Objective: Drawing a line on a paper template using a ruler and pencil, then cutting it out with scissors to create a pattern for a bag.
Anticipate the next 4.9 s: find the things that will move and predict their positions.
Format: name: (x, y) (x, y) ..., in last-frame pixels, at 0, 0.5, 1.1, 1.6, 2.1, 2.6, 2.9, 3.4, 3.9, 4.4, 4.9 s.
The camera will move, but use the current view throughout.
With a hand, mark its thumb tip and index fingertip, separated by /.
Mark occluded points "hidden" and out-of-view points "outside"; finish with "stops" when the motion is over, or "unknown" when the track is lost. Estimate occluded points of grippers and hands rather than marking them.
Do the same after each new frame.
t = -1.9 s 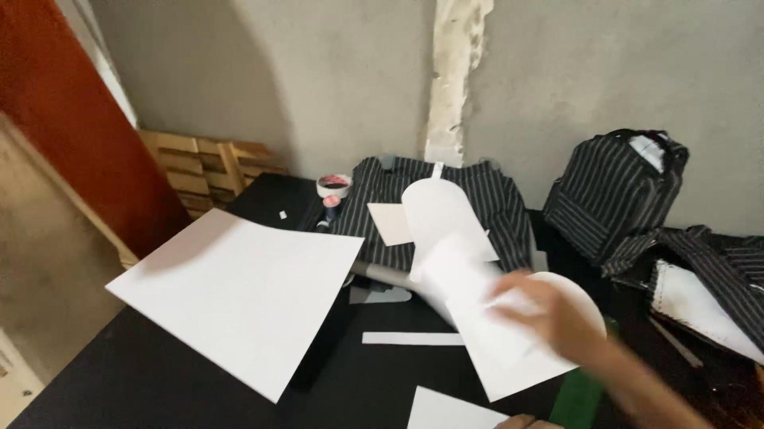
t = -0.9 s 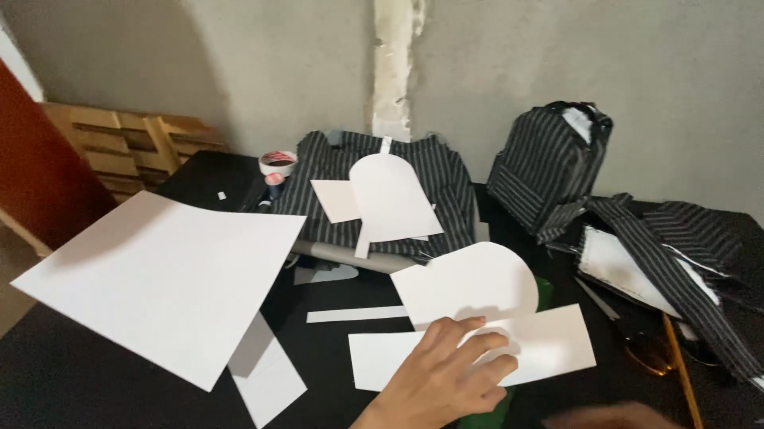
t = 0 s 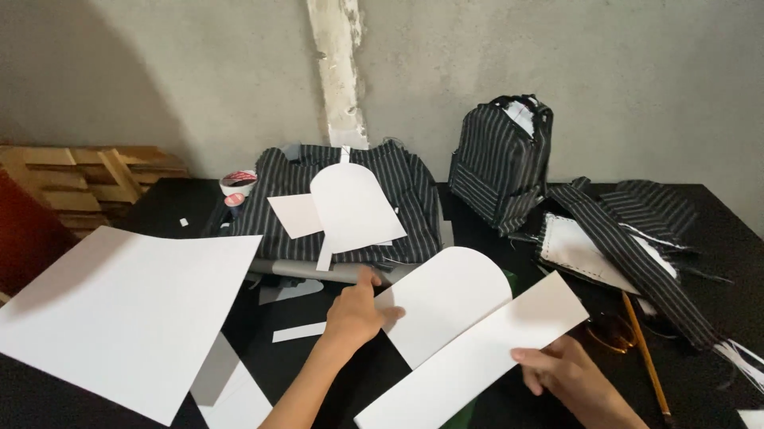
long white paper rectangle: (475, 360) (509, 413) (445, 414) (424, 426) stops
arched white paper template: (441, 302) (406, 294) (413, 309) (417, 312) (442, 302) (415, 304) (414, 303) (414, 311) (408, 328) stops
green plastic ruler: (487, 357) (487, 357) (493, 340) (581, 360) (592, 365) stops
left hand: (401, 312)/(377, 288) (378, 330)/(378, 321) (379, 351)/(360, 361) (387, 360)/(385, 346) (384, 360)/(380, 356) (366, 364)/(358, 369) (366, 361)/(359, 366) (368, 365)/(362, 369) (366, 374)/(360, 370) outside/(271, 423) outside
right hand: (511, 351)/(539, 380) (576, 386)/(544, 387) (513, 379)/(488, 347) (565, 358)/(554, 328) (475, 365)/(496, 384) (472, 375)/(465, 373) (469, 376)/(465, 380) (468, 383)/(467, 385) (467, 387)/(470, 394) (547, 428)/(565, 396) outside/(564, 411)

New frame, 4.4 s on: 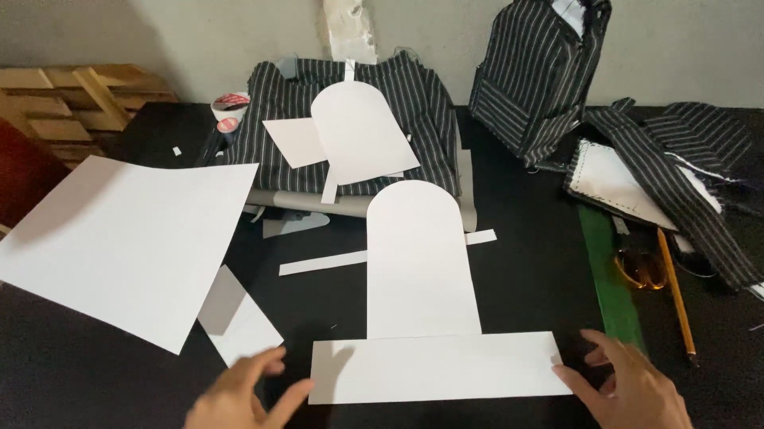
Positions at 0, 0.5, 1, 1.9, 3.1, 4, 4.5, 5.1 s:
long white paper rectangle: (437, 368) (434, 365) (440, 363) (433, 369) (434, 371) (402, 361) (400, 374) (384, 372)
left hand: (309, 381)/(280, 352) (338, 386)/(299, 357) (348, 382)/(312, 365) (340, 391)/(309, 362) (345, 376)/(325, 370) (419, 383)/(347, 315) (409, 377)/(388, 369) (410, 375)/(383, 362)
right hand: (559, 362)/(580, 331) (533, 366)/(576, 345) (539, 365)/(573, 350) (531, 361)/(556, 355) (540, 377)/(541, 355) (474, 364)/(470, 339) (461, 357)/(449, 322) (465, 341)/(449, 315)

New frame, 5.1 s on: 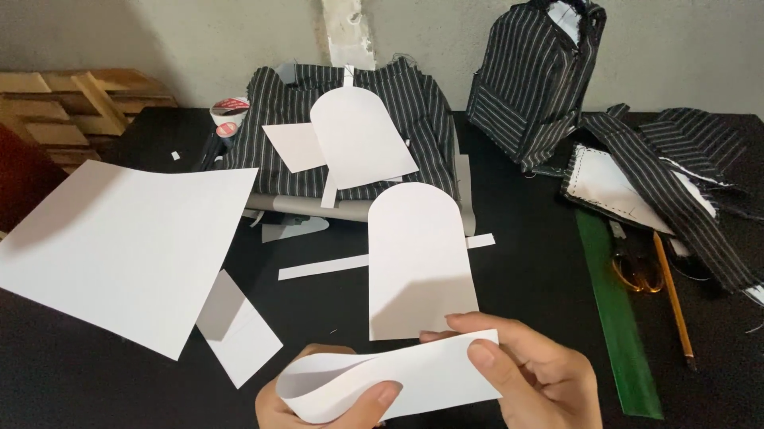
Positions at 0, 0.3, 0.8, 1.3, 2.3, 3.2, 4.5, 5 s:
long white paper rectangle: (392, 377) (392, 376) (395, 368) (428, 357) (457, 362) (469, 387) (439, 390) (444, 396)
left hand: (413, 380)/(385, 367) (416, 372)/(389, 357) (405, 376)/(383, 363) (378, 348)/(363, 369) (383, 345)/(388, 365) (418, 396)/(417, 327) (305, 365)/(291, 339) (363, 330)/(347, 288)
right hand: (468, 345)/(452, 319) (466, 337)/(447, 311) (467, 331)/(446, 308) (495, 315)/(476, 294) (515, 317)/(495, 300) (525, 344)/(490, 309) (539, 376)/(530, 327) (493, 319)/(503, 270)

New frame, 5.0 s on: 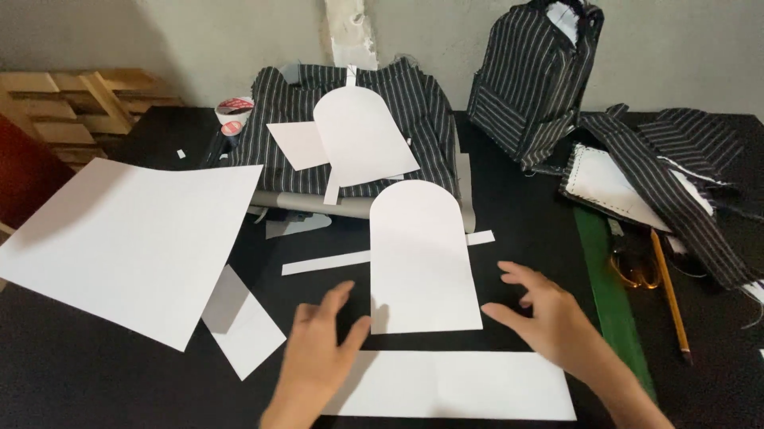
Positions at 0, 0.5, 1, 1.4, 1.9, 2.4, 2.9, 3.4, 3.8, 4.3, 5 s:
arched white paper template: (421, 259) (422, 265) (443, 251) (461, 257) (467, 258) (443, 282) (471, 335) (435, 326) (415, 334) (423, 353) (424, 365)
left hand: (365, 322)/(350, 282) (385, 307)/(361, 271) (405, 319)/(373, 284) (402, 314)/(389, 309) (442, 345)/(437, 322) (395, 338)/(385, 321) (410, 378)/(410, 367) (415, 347)/(404, 272) (412, 315)/(399, 290) (445, 336)/(432, 326) (451, 343)/(436, 343)
right hand: (493, 312)/(503, 265) (473, 300)/(481, 262) (464, 316)/(461, 277) (471, 302)/(495, 262) (466, 304)/(459, 296) (568, 375)/(563, 382) (458, 327)/(439, 281) (421, 312)/(418, 290) (426, 340)/(424, 285) (457, 324)/(453, 319) (463, 334)/(460, 327)

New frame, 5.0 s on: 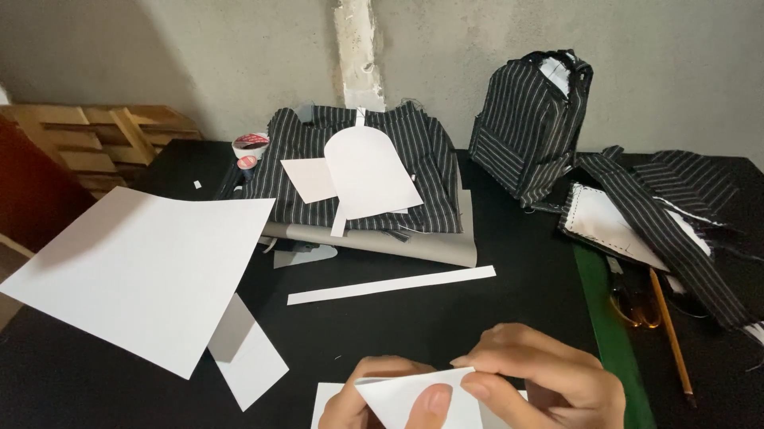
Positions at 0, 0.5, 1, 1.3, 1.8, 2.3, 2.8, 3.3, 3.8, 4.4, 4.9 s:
arched white paper template: (424, 404) (429, 414) (426, 423) (426, 424) (428, 427) (475, 405) (483, 385) (472, 338) (460, 328) (507, 372) (478, 267)
left hand: (451, 382)/(436, 382) (462, 395)/(446, 396) (464, 405)/(450, 406) (462, 411)/(451, 408) (468, 403)/(451, 408) (419, 382)/(414, 379) (398, 360)/(404, 359) (400, 361)/(400, 358) (346, 318)/(392, 309) (436, 352)/(423, 345) (434, 333)/(403, 348)
right hand: (461, 374)/(459, 367) (476, 394)/(468, 378) (497, 415)/(476, 394) (488, 421)/(475, 396) (487, 422)/(476, 396) (509, 361)/(501, 359) (491, 353)/(491, 344) (525, 393)/(478, 364) (507, 395)/(492, 325) (538, 413)/outside (523, 357)/(520, 347)

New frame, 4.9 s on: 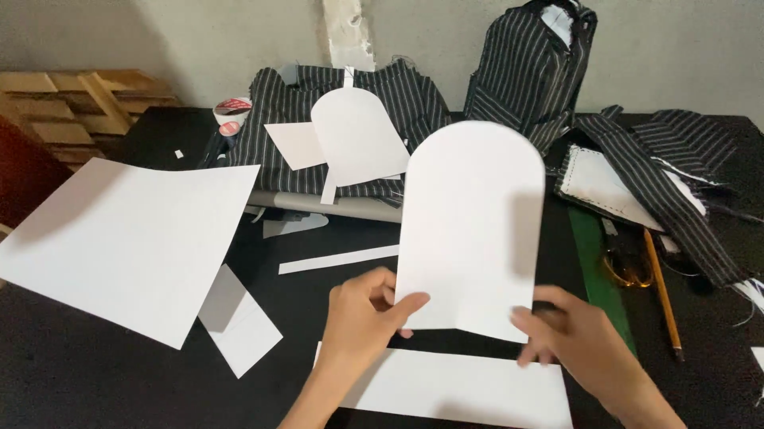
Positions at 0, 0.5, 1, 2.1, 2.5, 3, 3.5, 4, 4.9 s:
arched white paper template: (470, 232) (439, 278) stops
left hand: (425, 299)/(394, 316) (435, 399)/(419, 370) (430, 406)/(442, 397) (429, 401)/(432, 352) (410, 387)/(415, 339) (408, 386)/(414, 340) (406, 385)/(414, 341) (407, 389)/(418, 347) (431, 411)/(436, 356)
right hand: (514, 321)/(512, 311) (476, 328)/(486, 334) (477, 334)/(488, 283) (481, 363)/(478, 304) (463, 402)/(453, 336) (463, 400)/(453, 337) (462, 399)/(453, 338) (463, 401)/(449, 345) (462, 400)/(443, 355)

